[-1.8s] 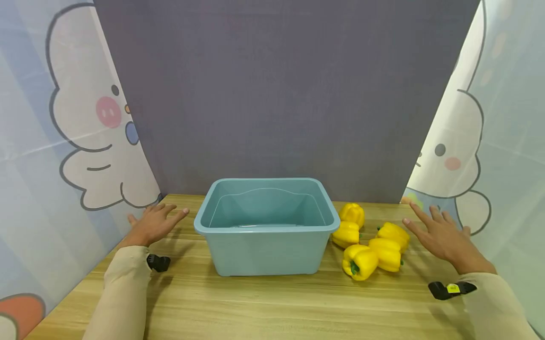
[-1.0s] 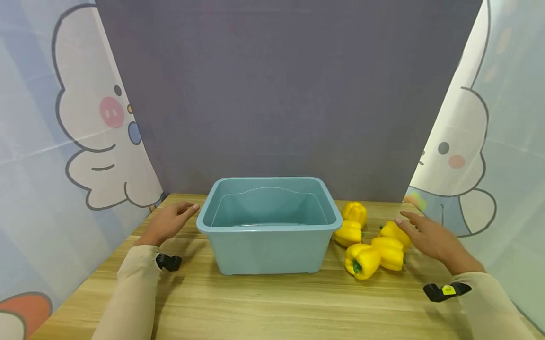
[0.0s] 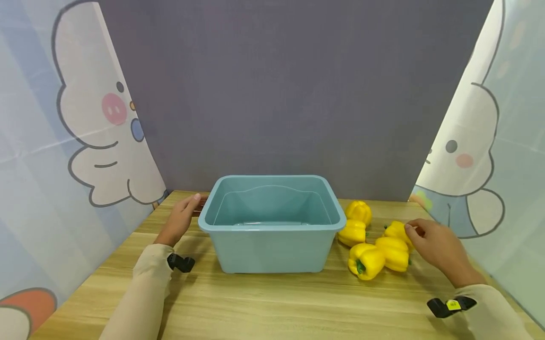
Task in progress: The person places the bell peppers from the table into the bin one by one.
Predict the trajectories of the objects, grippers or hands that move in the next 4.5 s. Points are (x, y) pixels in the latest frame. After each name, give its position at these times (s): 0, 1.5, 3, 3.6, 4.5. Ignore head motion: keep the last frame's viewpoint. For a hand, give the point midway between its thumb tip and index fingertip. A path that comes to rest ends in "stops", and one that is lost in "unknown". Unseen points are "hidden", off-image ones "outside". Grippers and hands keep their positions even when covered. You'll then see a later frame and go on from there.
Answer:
yellow bell pepper: (393, 253) (393, 253) (396, 251) (397, 244) (385, 229)
left hand: (199, 198) (202, 189) (210, 195) stops
right hand: (411, 229) (407, 246) (408, 251) (411, 244) (399, 228)

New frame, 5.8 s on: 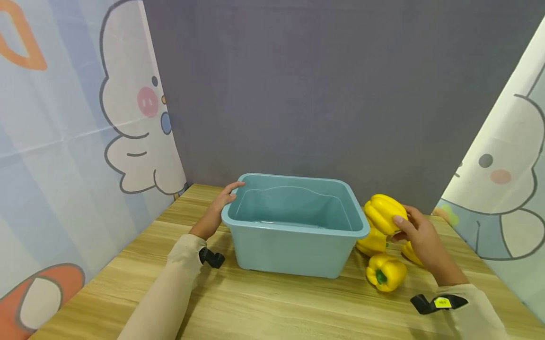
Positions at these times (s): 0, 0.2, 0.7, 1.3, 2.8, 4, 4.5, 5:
yellow bell pepper: (386, 213) (385, 208) (378, 199) (370, 187) (345, 179) (312, 176) (302, 175) (299, 172)
right hand: (400, 215) (400, 211) (392, 203) (380, 188) (351, 174) (328, 173) (317, 171) (310, 169)

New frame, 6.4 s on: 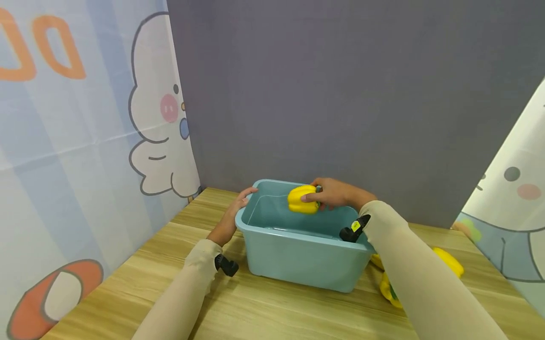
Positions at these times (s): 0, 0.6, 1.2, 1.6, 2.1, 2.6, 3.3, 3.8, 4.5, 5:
yellow bell pepper: (303, 199) (302, 215) (294, 231) stops
right hand: (306, 197) (309, 197) (314, 192) (327, 184) (341, 183) (353, 189) (369, 199) (381, 206) (399, 219) (412, 229)

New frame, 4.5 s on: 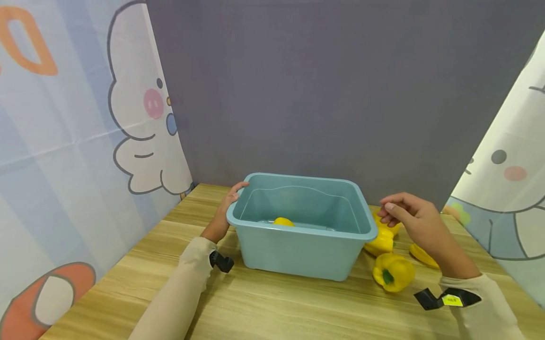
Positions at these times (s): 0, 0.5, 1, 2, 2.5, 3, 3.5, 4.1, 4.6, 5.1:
yellow bell pepper: (393, 272) (393, 272) (393, 272) (398, 275) (397, 274) (398, 275) (403, 271) (404, 251) (405, 246) (407, 237)
right hand: (388, 208) (401, 217) (406, 231) (401, 267) (400, 270) (399, 270) (404, 262) (406, 245) (409, 238) (413, 231)

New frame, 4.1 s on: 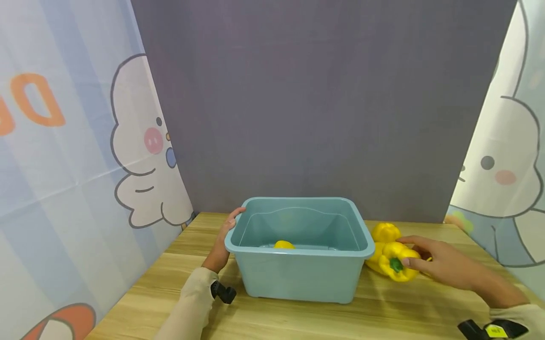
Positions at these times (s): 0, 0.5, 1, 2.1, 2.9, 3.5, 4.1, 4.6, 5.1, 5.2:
yellow bell pepper: (399, 262) (400, 256) (401, 246) (396, 235) (394, 228) (381, 213) (355, 200) (342, 196) (332, 198) (331, 197)
right hand: (405, 256) (407, 248) (410, 241) (410, 230) (411, 225) (395, 214) (368, 197) (355, 189) (342, 190) (340, 191)

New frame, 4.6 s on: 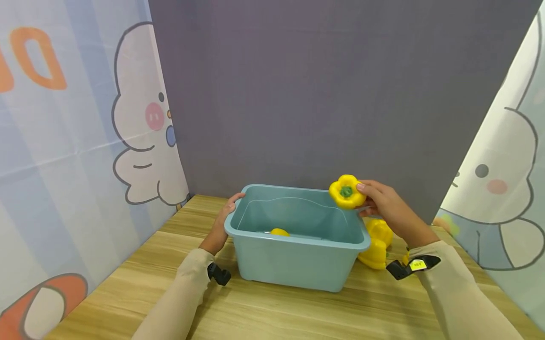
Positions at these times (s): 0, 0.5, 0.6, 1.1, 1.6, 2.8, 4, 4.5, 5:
yellow bell pepper: (347, 192) (337, 192) (336, 192) (325, 189) (314, 188) (299, 195) (302, 198) (294, 206) (319, 237)
right hand: (359, 186) (346, 186) (344, 187) (332, 184) (318, 182) (300, 188) stops

